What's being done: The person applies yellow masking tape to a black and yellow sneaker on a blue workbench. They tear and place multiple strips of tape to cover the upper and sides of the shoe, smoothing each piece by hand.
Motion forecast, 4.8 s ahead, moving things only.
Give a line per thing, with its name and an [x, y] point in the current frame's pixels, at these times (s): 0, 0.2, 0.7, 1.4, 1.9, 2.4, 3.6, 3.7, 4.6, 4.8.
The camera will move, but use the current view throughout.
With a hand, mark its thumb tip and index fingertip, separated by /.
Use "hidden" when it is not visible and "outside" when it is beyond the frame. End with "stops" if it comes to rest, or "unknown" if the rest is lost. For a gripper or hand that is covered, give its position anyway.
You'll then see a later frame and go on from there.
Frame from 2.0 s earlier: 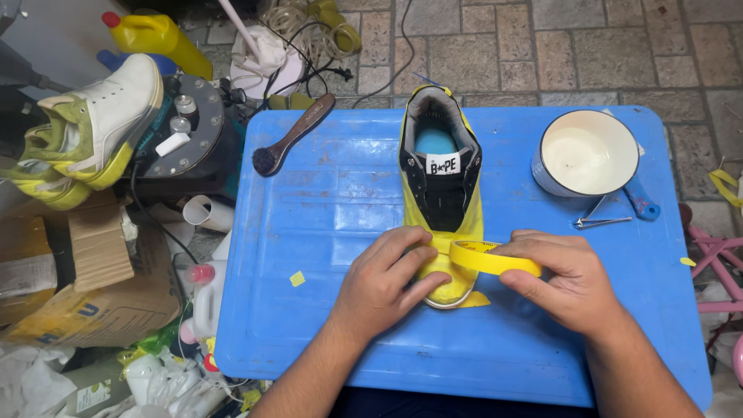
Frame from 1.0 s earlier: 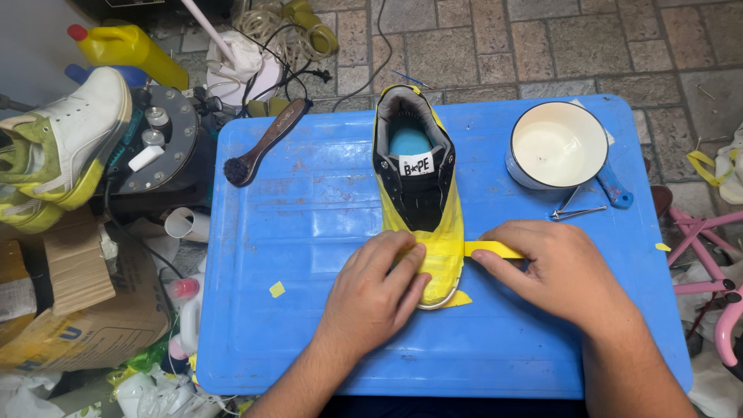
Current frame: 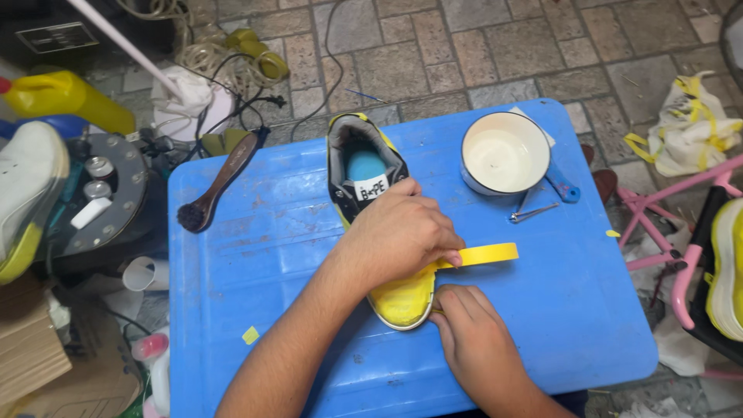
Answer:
yellow masking tape roll: [478, 254] [480, 249] [472, 232] [478, 238] [481, 231] [503, 268] [505, 269] [505, 269] [510, 276] [503, 279]
small blade wrapped in yellow tape: [448, 323] [455, 325] [450, 284] [445, 261] [450, 261] [489, 321] [480, 312] stops
left hand: [454, 268]/[452, 258] [455, 259]/[452, 247] [456, 258]/[451, 244] [455, 248]/[458, 238] [457, 244]/[461, 234] [482, 302]/[488, 290] [390, 269]/[374, 264] [391, 268]/[373, 262] [361, 274]/[353, 280] [370, 275]/[365, 268]
right hand: [432, 319]/[438, 303] [452, 333]/[465, 317] [444, 289]/[456, 285] [439, 272]/[453, 280] [448, 276]/[459, 278] [494, 339]/[496, 312] [430, 256]/[432, 245] [427, 252]/[433, 241] [504, 321]/[503, 287] [505, 321]/[507, 302]

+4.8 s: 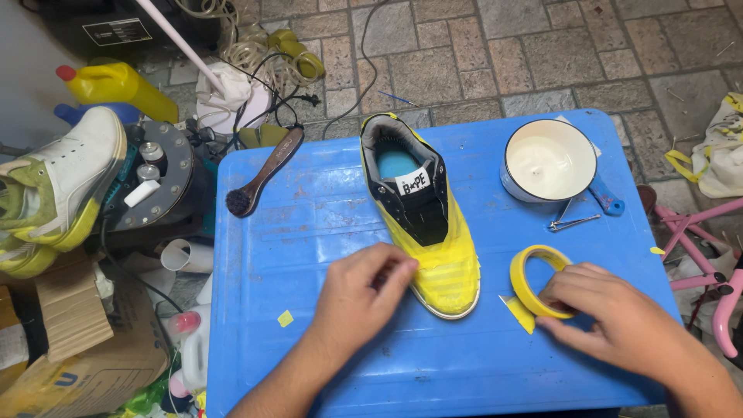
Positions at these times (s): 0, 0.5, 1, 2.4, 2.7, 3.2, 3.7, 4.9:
yellow masking tape roll: [546, 281] [460, 246] [461, 254] [476, 257] [476, 250] [475, 254] [475, 255] [507, 245]
left hand: [412, 265]/[406, 259] [429, 273]/[428, 245] [423, 282]/[419, 267] [386, 259]/[361, 244] [389, 248]/[364, 245] [389, 247]/[365, 248] [386, 251]/[383, 248] [427, 250]/[421, 238]
right hand: [544, 324]/[548, 305] [454, 287]/[462, 269] [450, 289]/[452, 271] [499, 255]/[493, 242] [501, 257]/[490, 235] [503, 263]/[485, 245] [505, 265]/[480, 234] [512, 251]/[527, 255]

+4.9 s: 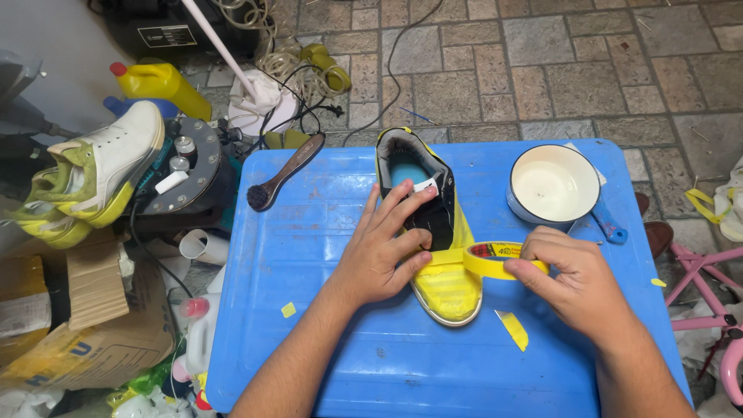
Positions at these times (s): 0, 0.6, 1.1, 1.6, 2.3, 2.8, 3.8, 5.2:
yellow masking tape roll: [506, 260] [513, 255] [517, 253] [521, 251] [523, 242] [516, 242] [517, 239] [347, 261]
black and yellow BAPE sneaker: [433, 226] [435, 225] [440, 226] [450, 225] [419, 223] stops
small blade wrapped in yellow tape: [513, 330] [513, 330] [513, 330] [513, 330] [513, 330] [497, 317] hidden [486, 270]
left hand: [428, 259]/[423, 247] [439, 261]/[422, 249] [449, 262]/[422, 252] [461, 258]/[439, 239] [493, 250]/[501, 241] [493, 250]/[497, 241] [485, 246]/[495, 237] [359, 280]/[344, 271]
right hand: [511, 267]/[525, 272] [508, 258]/[532, 262] [504, 256]/[531, 257] [508, 249]/[528, 248] [530, 324]/[554, 312] [501, 329]/[519, 319] [478, 267]/[481, 254] [495, 270]/[494, 266]

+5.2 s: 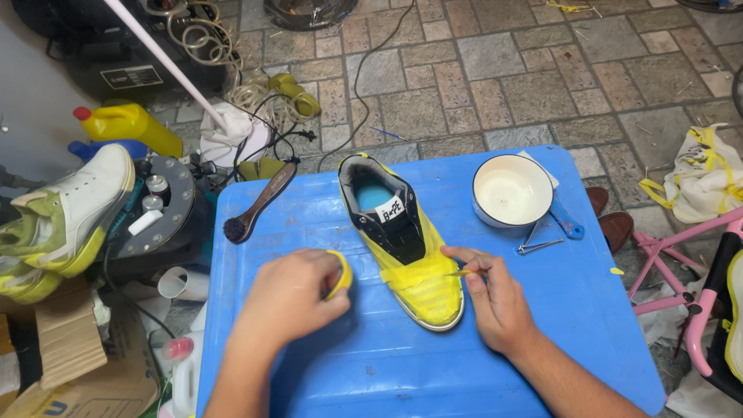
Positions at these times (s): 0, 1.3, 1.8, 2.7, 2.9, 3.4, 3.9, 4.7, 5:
yellow masking tape roll: [330, 276] [328, 273] [328, 273] [333, 277] [335, 277] [397, 287] [472, 241] [446, 245] [435, 259]
small blade wrapped in yellow tape: [464, 273] [466, 282] [442, 312] [470, 290] [483, 280] hidden hidden hidden hidden
left hand: [343, 294]/[327, 286] [396, 285]/[378, 271] [393, 284]/[376, 270] [348, 267]/[339, 255] [333, 263]/[327, 247] [398, 263]/[401, 249] [409, 271]/[406, 253] [417, 281]/[414, 268] [387, 263]/[379, 255]
right hand: [471, 272]/[470, 269] [482, 275]/[475, 276] [448, 305]/[450, 302] [480, 284]/[481, 281] [494, 279]/[497, 275] [447, 296]/[452, 255] [479, 233]/[482, 217] [452, 245]/[443, 227] [445, 248]/[434, 231]

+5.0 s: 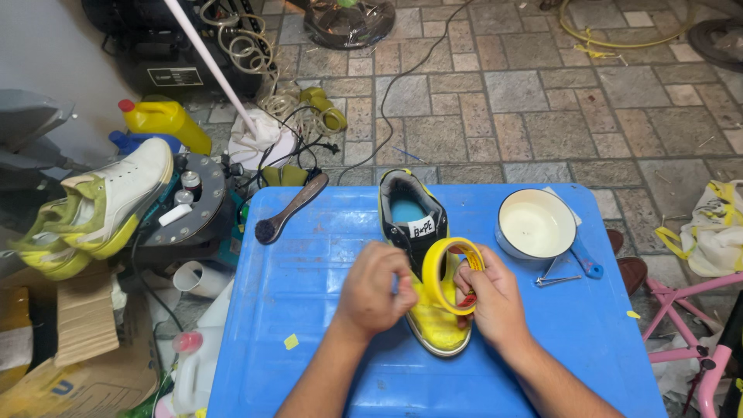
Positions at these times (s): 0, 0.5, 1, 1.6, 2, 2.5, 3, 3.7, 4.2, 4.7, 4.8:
yellow masking tape roll: [454, 276] [459, 257] [463, 255] [468, 269] [477, 286] [480, 294] [483, 287] stops
left hand: [411, 276]/[405, 267] [432, 283]/[429, 272] [399, 262]/[393, 254] [420, 276]/[421, 247] [419, 273]/[423, 256] [414, 276]/[417, 270] [392, 275]/[391, 276] [395, 274]/[392, 272] [395, 275]/[390, 273] [398, 276]/[385, 263] [397, 276]/[384, 264]
right hand: [464, 266]/[454, 249] [467, 263]/[458, 243] [478, 254]/[479, 233] [462, 261]/[493, 246] [459, 261]/[463, 236] [464, 270]/[461, 253] [495, 266]/[499, 264] [496, 267]/[483, 265] [495, 266]/[483, 264] [484, 264]/[482, 263] [480, 264]/[479, 261]

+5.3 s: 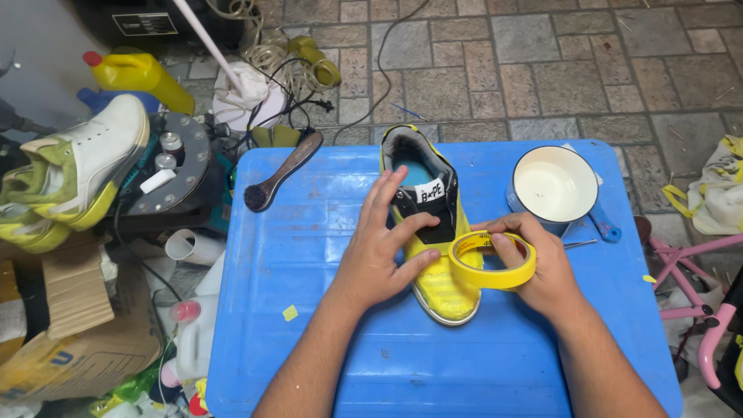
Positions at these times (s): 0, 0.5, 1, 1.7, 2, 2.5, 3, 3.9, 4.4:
yellow masking tape roll: [492, 259] [509, 248] [520, 244] [514, 245] [495, 263] [500, 260] [504, 252] [516, 250] [513, 247]
black and yellow BAPE sneaker: [431, 223] [436, 220] [439, 221] [439, 222] [425, 225] [426, 227] [429, 227] [420, 212] [420, 212]
left hand: [439, 255]/[434, 221] [434, 249]/[423, 230] [448, 245]/[421, 234] [446, 247]/[421, 234] [422, 251]/[400, 234] [448, 252]/[406, 239] [455, 248]/[416, 237] [497, 264]/[504, 244] [483, 248]/[495, 243]
right hand: [495, 236]/[494, 230] [521, 229]/[518, 228] [534, 229]/[534, 225] [524, 247]/[528, 227] [506, 281]/[500, 262] [511, 277]/[496, 247] [515, 271]/[509, 246] [522, 251]/[523, 233] [516, 298]/[533, 278]

